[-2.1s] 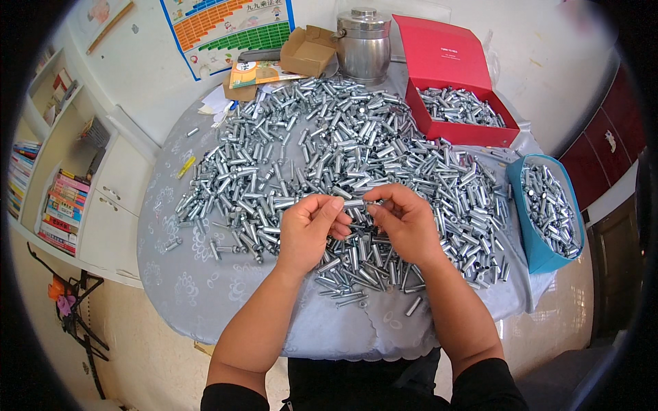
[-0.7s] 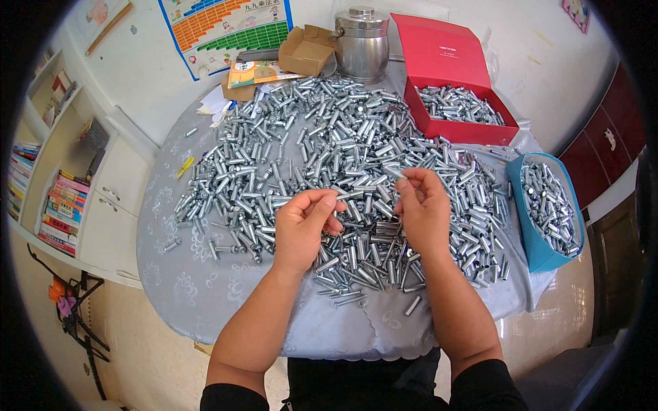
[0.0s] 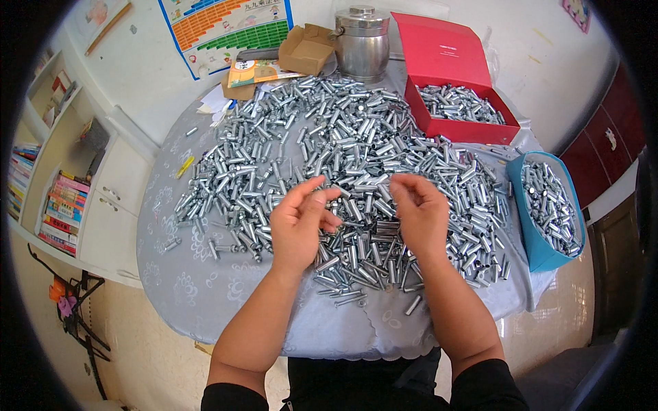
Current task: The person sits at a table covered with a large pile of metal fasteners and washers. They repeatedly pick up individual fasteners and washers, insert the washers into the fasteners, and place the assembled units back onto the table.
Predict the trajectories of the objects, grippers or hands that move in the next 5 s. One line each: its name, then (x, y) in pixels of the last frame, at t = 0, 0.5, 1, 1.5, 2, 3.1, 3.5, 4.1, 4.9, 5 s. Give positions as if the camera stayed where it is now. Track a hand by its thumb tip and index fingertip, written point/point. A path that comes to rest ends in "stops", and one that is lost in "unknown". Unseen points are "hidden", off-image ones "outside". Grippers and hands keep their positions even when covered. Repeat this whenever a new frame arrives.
silver metal sleeve fastener: hidden hidden (333, 195) (352, 205) stops
left hand: (319, 193)/(325, 183) (297, 199)/(299, 186) (329, 205)/(327, 194) (344, 214)/(346, 199) (338, 208)/(345, 203) (339, 207)/(346, 201) (339, 206)/(345, 201) stops
right hand: (394, 189)/(393, 179) (399, 182)/(398, 173) (380, 191)/(376, 194) (369, 199)/(369, 219) (365, 208)/(362, 198) stops

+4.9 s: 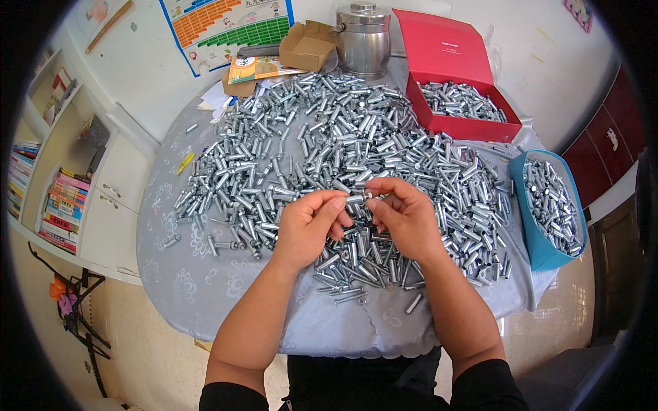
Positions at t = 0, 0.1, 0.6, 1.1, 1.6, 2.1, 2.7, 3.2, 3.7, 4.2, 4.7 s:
silver metal sleeve fastener: hidden hidden hidden hidden hidden hidden hidden hidden (303, 203) (305, 183) (349, 201)
left hand: (338, 199)/(346, 199) (337, 198)/(345, 201) (333, 193)/(342, 206) (334, 194)/(341, 210) (335, 195)/(343, 199) (330, 196)/(340, 192) (335, 201)/(342, 193) (288, 198)/(298, 187) (297, 210)/(301, 198) (310, 190)/(309, 164) (339, 206)/(341, 191)
right hand: (370, 204)/(367, 190) (368, 205)/(366, 192) (367, 208)/(365, 195) (376, 191)/(379, 170) (378, 192)/(381, 172) (382, 192)/(379, 187) (369, 201)/(368, 192) (418, 172)/(419, 158) (407, 176)/(402, 169) (388, 185)/(380, 184) (368, 199)/(365, 209)

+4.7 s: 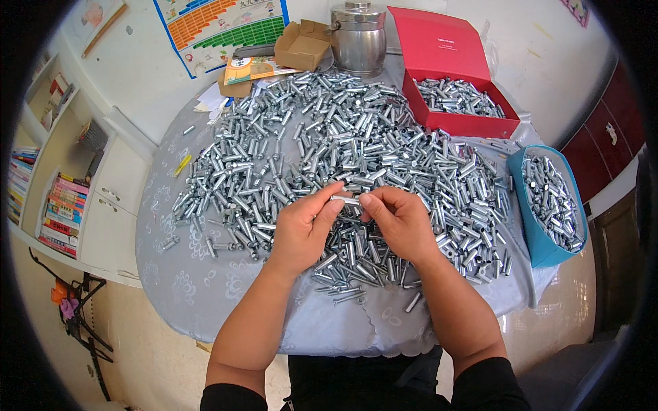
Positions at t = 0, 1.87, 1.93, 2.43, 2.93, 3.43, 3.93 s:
right hand: (365, 198)/(362, 208) (363, 201)/(363, 206) (362, 201)/(362, 205) (362, 203)/(361, 198) (364, 203)/(360, 194) stops

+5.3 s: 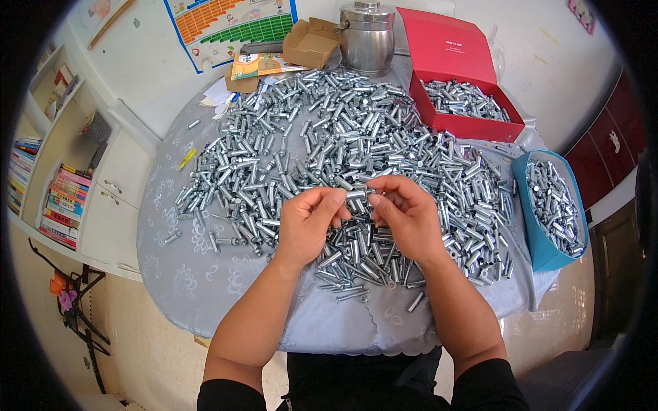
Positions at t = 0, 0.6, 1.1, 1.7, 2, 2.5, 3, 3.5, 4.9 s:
silver metal sleeve fastener: hidden hidden hidden hidden hidden hidden hidden (316, 182) (356, 195)
left hand: (339, 193)/(345, 200) (340, 193)/(344, 206) (337, 191)/(345, 191) (342, 198)/(341, 193) (336, 193)/(334, 189) (298, 176)/(300, 168) (280, 202)/(285, 189) (314, 189)/(315, 178) (342, 200)/(348, 192)
right hand: (374, 198)/(371, 188) (364, 212)/(362, 190) (371, 202)/(368, 188) (372, 201)/(371, 189) (412, 165)/(414, 153) (387, 184)/(384, 184) (423, 170)/(428, 152) (396, 178)/(390, 177) (374, 195)/(368, 197)

